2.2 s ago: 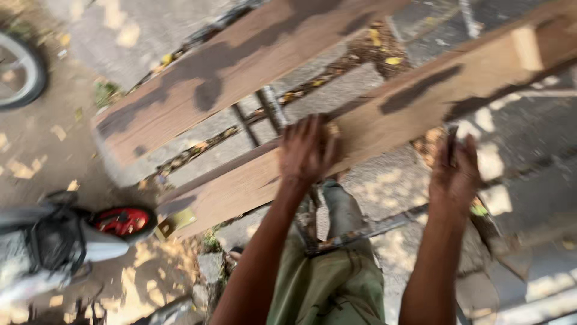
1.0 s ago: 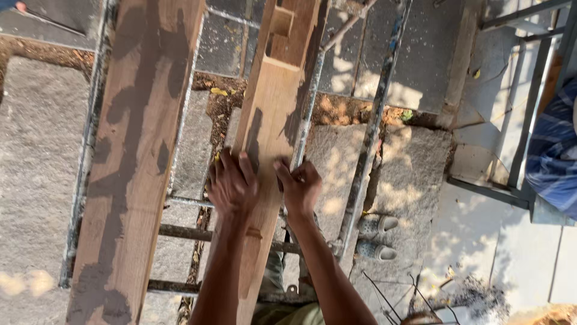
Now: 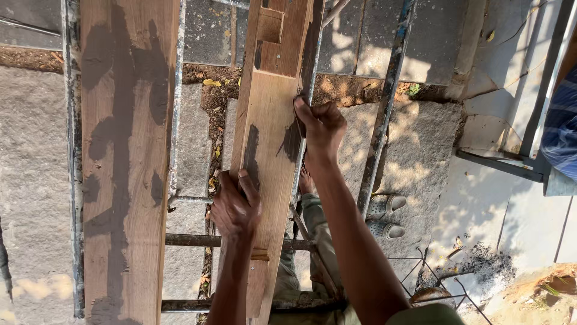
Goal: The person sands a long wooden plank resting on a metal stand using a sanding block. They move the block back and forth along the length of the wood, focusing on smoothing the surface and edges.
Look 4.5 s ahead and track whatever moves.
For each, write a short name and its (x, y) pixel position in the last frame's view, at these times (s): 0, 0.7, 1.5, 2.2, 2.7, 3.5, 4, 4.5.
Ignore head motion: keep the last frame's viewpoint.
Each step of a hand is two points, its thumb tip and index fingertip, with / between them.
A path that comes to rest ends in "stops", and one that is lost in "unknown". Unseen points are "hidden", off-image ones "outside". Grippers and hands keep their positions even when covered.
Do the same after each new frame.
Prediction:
small dark sanding block: (301, 116) (291, 139) (314, 90) (315, 37) (325, 14) (321, 36) (326, 57) (323, 65)
right hand: (299, 105)/(310, 120) (296, 130)/(302, 147) (305, 85)/(315, 99) (314, 31)/(326, 48) (319, 8)/(331, 25) (313, 24)/(326, 41) (314, 45)/(323, 64) (309, 55)/(321, 71)

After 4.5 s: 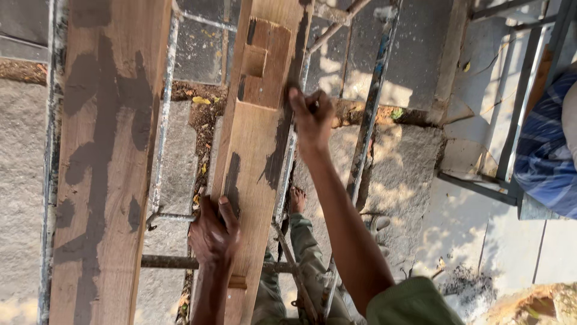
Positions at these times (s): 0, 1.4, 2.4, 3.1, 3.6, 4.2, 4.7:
small dark sanding block: (307, 103) (315, 5) (321, 283) outside outside outside outside
left hand: (223, 196)/(215, 205) (225, 202)/(218, 209) (217, 279)/(184, 262) outside outside outside outside
right hand: (293, 93)/(304, 108) outside/(327, 16) (319, 285)/(318, 284) outside outside outside outside

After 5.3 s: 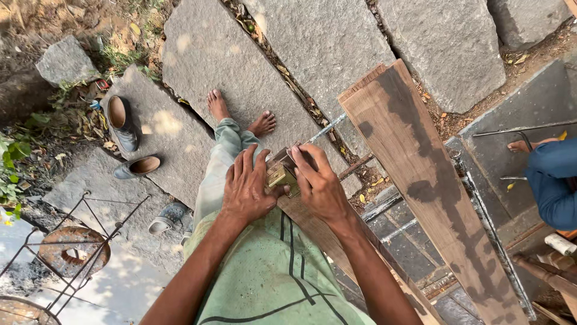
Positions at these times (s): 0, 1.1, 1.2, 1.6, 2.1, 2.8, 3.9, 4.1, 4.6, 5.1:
small dark sanding block: (302, 158) (333, 203) (330, 194) (326, 191) (318, 177) (319, 158) (302, 171) (300, 176) (301, 170) (319, 191)
right hand: (301, 177)/(296, 157) (322, 200)/(331, 198) (319, 185)/(326, 189) (316, 187)/(327, 192) (308, 175)/(321, 180) (314, 152)/(320, 153) (293, 169)/(307, 172) (286, 166)/(303, 172) (293, 164)/(308, 171) (308, 188)/(322, 197)

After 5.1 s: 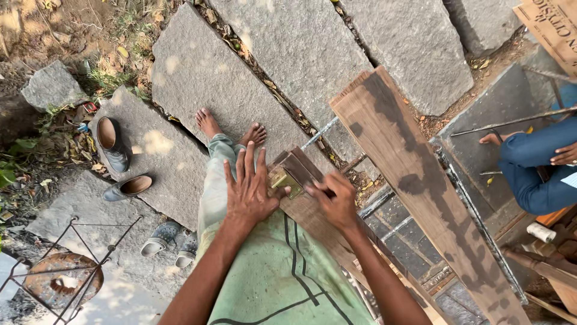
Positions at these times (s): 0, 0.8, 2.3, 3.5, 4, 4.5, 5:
small dark sanding block: (318, 189) (396, 223) hidden outside outside outside outside
left hand: (291, 190)/(259, 148) (259, 189)/(253, 152) (290, 303)/(293, 294) outside outside stops
right hand: (308, 187)/(322, 194) (386, 227)/(392, 218) outside outside outside outside outside

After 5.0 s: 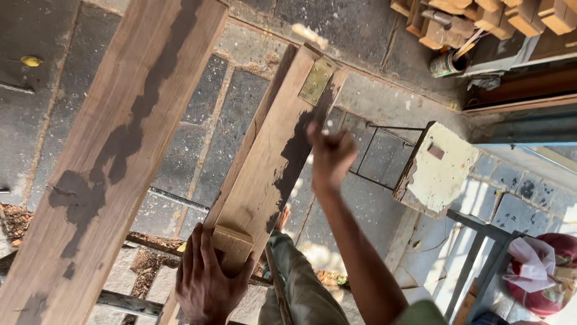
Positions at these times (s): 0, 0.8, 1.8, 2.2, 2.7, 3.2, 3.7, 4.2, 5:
small dark sanding block: (320, 136) (316, 161) (298, 171) (318, 157) (335, 129) (345, 97) (339, 118) (313, 164) (316, 169)
right hand: (311, 124)/(327, 147) (307, 139)/(323, 150) (286, 155)/(291, 177) (312, 143)/(319, 146) (328, 114)/(346, 131) (336, 95)/(354, 112) (334, 116)/(340, 117) (311, 158)/(320, 165) (306, 160)/(322, 166)

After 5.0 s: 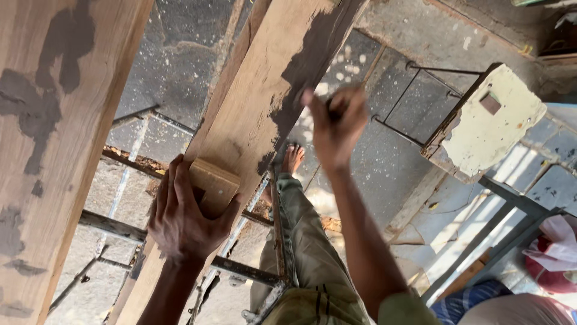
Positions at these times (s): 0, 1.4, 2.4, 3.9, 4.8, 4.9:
small dark sanding block: (325, 107) (283, 167) (280, 164) (194, 295) outside outside
left hand: (239, 192)/(182, 159) (237, 199)/(184, 164) (217, 200)/(182, 165) outside outside outside
right hand: (312, 93)/(333, 103) (272, 152)/(296, 178) (274, 156)/(301, 182) (225, 294)/(195, 300) outside outside

